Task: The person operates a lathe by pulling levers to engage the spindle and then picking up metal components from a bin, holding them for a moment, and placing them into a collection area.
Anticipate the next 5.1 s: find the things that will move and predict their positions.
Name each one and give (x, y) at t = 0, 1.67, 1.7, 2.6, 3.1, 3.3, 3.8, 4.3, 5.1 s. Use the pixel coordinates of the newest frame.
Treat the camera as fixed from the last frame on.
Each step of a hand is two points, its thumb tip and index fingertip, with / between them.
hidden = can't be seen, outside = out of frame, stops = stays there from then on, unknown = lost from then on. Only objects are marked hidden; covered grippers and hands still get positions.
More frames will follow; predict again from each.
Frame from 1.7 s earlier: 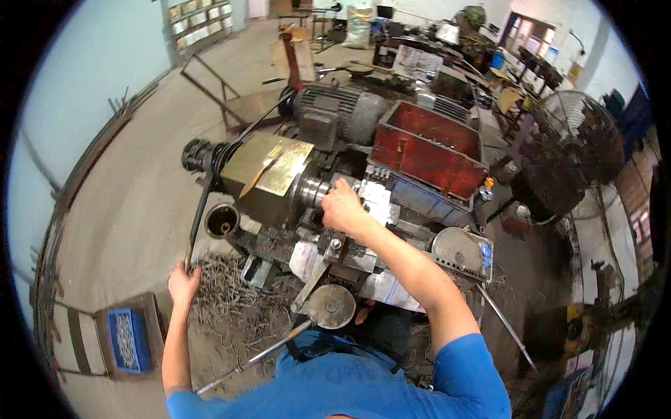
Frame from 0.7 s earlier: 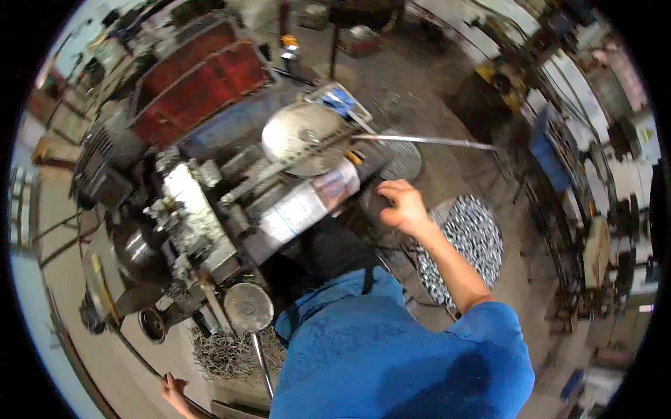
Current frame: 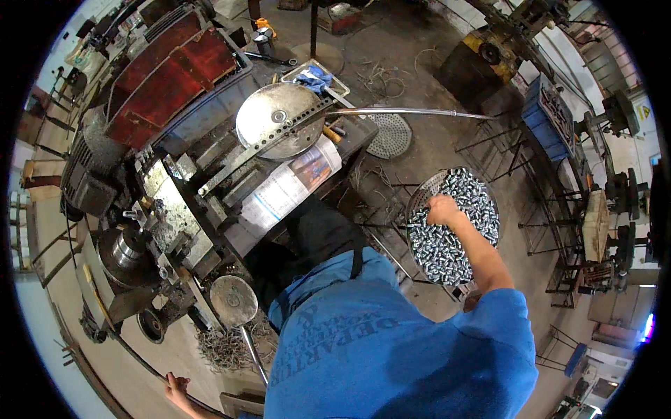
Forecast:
long bent metal clamping lever: (153, 371) (174, 412) (174, 412) (180, 387) (170, 400) (163, 397) (161, 390) stops
steel feed lever with large disc: (411, 111) (411, 111) (411, 111) (411, 111) (411, 111) (411, 111) (411, 111) (405, 129) (362, 177)
lathe tool carriage: (176, 215) (176, 215) (176, 215) (176, 215) (176, 215) (176, 215) (176, 215) (195, 202) (183, 218)
small silver metal part: hidden (217, 260) (216, 261) hidden hidden hidden (140, 234) stops
left hand: (167, 373)/(173, 375) (201, 290)/(205, 292) (200, 291)/(203, 293) (200, 385)/(194, 391) (182, 408)/(182, 409) (171, 392)/(165, 395) (205, 331)/(201, 328) (224, 348)/(221, 348) (221, 346)/(216, 340)
right hand: (432, 218)/(433, 212) (231, 295)/(205, 295) (229, 295)/(204, 295) (159, 239)/(154, 230) (153, 237)/(152, 226) (153, 244)/(143, 238) (290, 145)/(273, 134) (411, 133)/(414, 126) (391, 197)/(399, 187)

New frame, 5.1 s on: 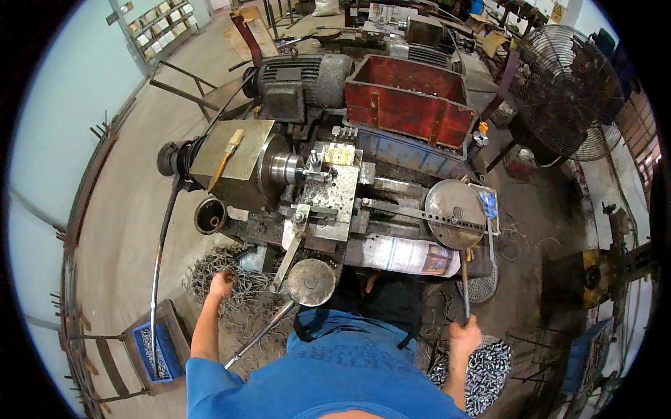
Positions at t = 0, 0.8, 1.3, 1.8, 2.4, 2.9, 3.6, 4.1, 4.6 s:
long bent metal clamping lever: (161, 246) (161, 246) (161, 246) (158, 248) (182, 249) (182, 235) (171, 229) (169, 235) (174, 273)
steel feed lever with large disc: (465, 296) (515, 285) stops
small silver metal part: (303, 168) (303, 168) (303, 168) (309, 165) (316, 160) hidden hidden hidden hidden
small silver metal part: hidden hidden hidden hidden hidden hidden hidden (468, 348) (357, 269)
left hand: (231, 282)/(231, 275) (254, 266)/(242, 267) (253, 261)/(245, 256) (161, 241)/(155, 237) (192, 260)/(182, 260) (191, 252)/(189, 256) (178, 242)/(181, 243) (179, 251)/(173, 250) (346, 263)/(357, 273)
right hand: (458, 324)/(467, 323) (487, 271)/(493, 261) (467, 248)/(470, 237) (314, 185)/(311, 175) (323, 171)/(324, 158) (441, 163)/(440, 135) (460, 361)/(465, 361) (462, 356)/(465, 348) (368, 307)/(354, 278)

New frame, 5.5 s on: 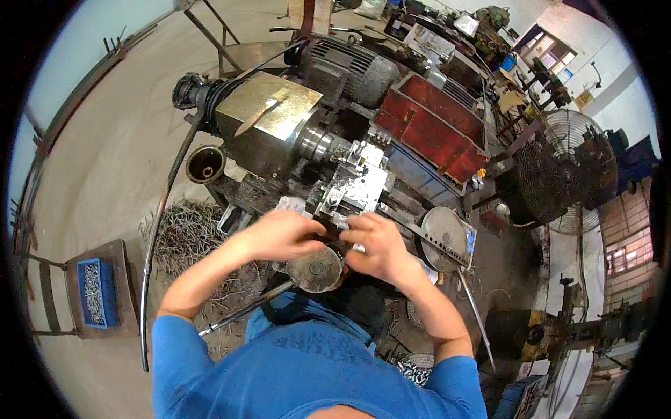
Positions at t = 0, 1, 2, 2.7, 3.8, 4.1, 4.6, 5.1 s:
long bent metal clamping lever: (157, 218) (150, 192) (195, 174) (195, 174) (195, 174) (195, 174) (154, 168) (176, 192)
steel feed lever with large disc: (477, 313) (477, 313) (477, 313) (438, 319) (475, 319) stops
small silver metal part: (341, 223) hidden hidden hidden (322, 154) (322, 154) (335, 154) (386, 123)
left hand: (320, 247)/(319, 235) (153, 226)/(145, 222) (213, 217)/(212, 211) (189, 256)/(187, 257) (236, 226)/(225, 228) (228, 232)/(220, 222) (143, 192)/(140, 185) (174, 220)/(158, 221)
right hand: (353, 254)/(346, 237) (332, 175)/(340, 168) (444, 283)/(450, 272) (426, 346)/(435, 345) (456, 313)/(467, 302) (427, 242)/(432, 222) (345, 159)/(344, 149) (329, 171)/(330, 165)

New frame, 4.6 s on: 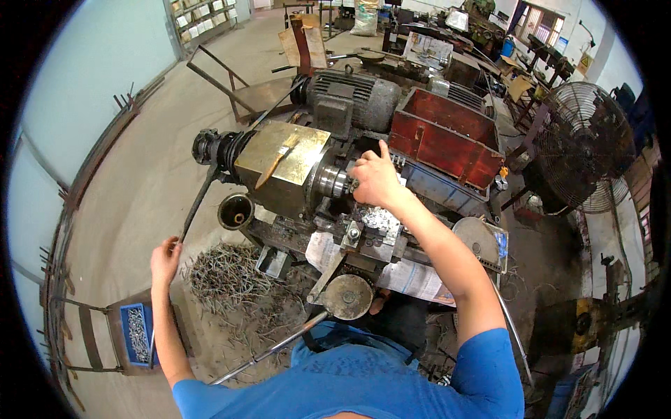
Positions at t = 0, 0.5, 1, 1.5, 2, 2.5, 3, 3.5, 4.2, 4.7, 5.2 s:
long bent metal clamping lever: (183, 235) (207, 249) (209, 233) (217, 230) (209, 224) (199, 221) (195, 219) (202, 273) stops
small silver metal part: (353, 184) (394, 146) (439, 104) hidden hidden hidden hidden hidden hidden hidden hidden
small silver metal part: hidden hidden hidden hidden hidden hidden hidden (471, 342) (410, 297) (439, 271) (427, 277)
left hand: (178, 245)/(175, 239) (212, 267)/(197, 269) (211, 251)/(205, 253) (198, 241)/(201, 240) (195, 233)/(197, 235) (194, 232)/(195, 234) (195, 232)/(194, 233) (247, 245)/(247, 228) (411, 302)/(400, 300) (443, 275)/(429, 278) (425, 282)/(416, 279)
right hand: (361, 190)/(359, 180) (348, 203)/(349, 198) (438, 148)/(440, 123) (506, 317)/(512, 302) (453, 379)/(456, 379) (450, 379)/(456, 380) (451, 383)/(458, 379) (456, 365)/(467, 345) (418, 329)/(412, 306) (442, 299)/(439, 280) (433, 300)/(427, 283)

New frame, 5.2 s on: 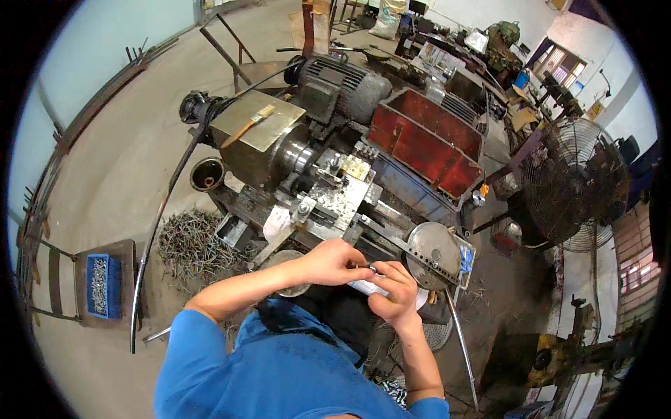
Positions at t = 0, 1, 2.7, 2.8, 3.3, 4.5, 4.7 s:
long bent metal clamping lever: (157, 218) (163, 207) (150, 190) stops
steel feed lever with large disc: (462, 344) hidden (428, 339) (425, 339) (417, 336) (472, 339) (472, 339)
small silver metal part: (372, 269) hidden hidden hidden hidden (310, 164) (310, 164)
left hand: (368, 274)/(361, 269) (168, 235)/(157, 230) (199, 248)/(198, 245) (198, 250)/(197, 248) (204, 245)/(204, 245) (229, 236)/(219, 230) (218, 231)/(211, 226)
right hand: (374, 294)/(371, 275) (318, 184)/(322, 178) (419, 371)/(430, 367) (413, 371)/(424, 368) (397, 370)/(411, 365) (388, 229)/(392, 204) (328, 192)/(325, 170)

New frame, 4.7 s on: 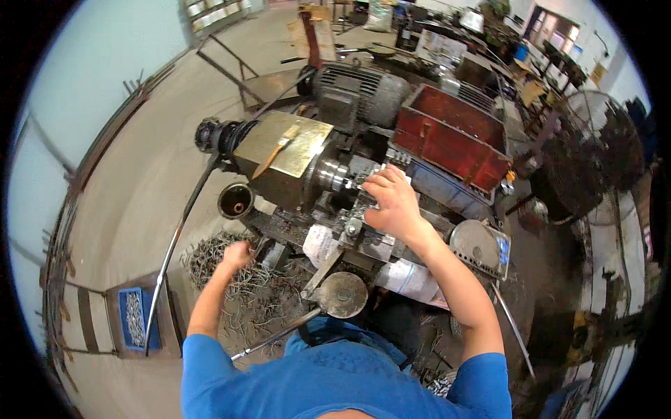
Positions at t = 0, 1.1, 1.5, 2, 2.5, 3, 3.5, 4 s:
long bent metal clamping lever: (178, 230) (202, 217) (203, 213) (196, 202) (196, 201) (198, 244) stops
small silver metal part: hidden hidden hidden hidden hidden (440, 302) (396, 264) (363, 228)
left hand: (256, 255)/(248, 250) (212, 237)/(208, 238) (207, 231)/(202, 237) (196, 224)/(194, 228) (194, 221)/(195, 224) (331, 242)/(340, 231) (397, 268)/(385, 270) (350, 230)/(346, 230)
right hand: (373, 209)/(367, 187) (401, 170)/(405, 163) (480, 217)/(484, 194) (460, 389)/(462, 386) (444, 397)/(449, 394) (431, 333)/(437, 308) (394, 301)/(392, 277) (375, 257)/(368, 236)

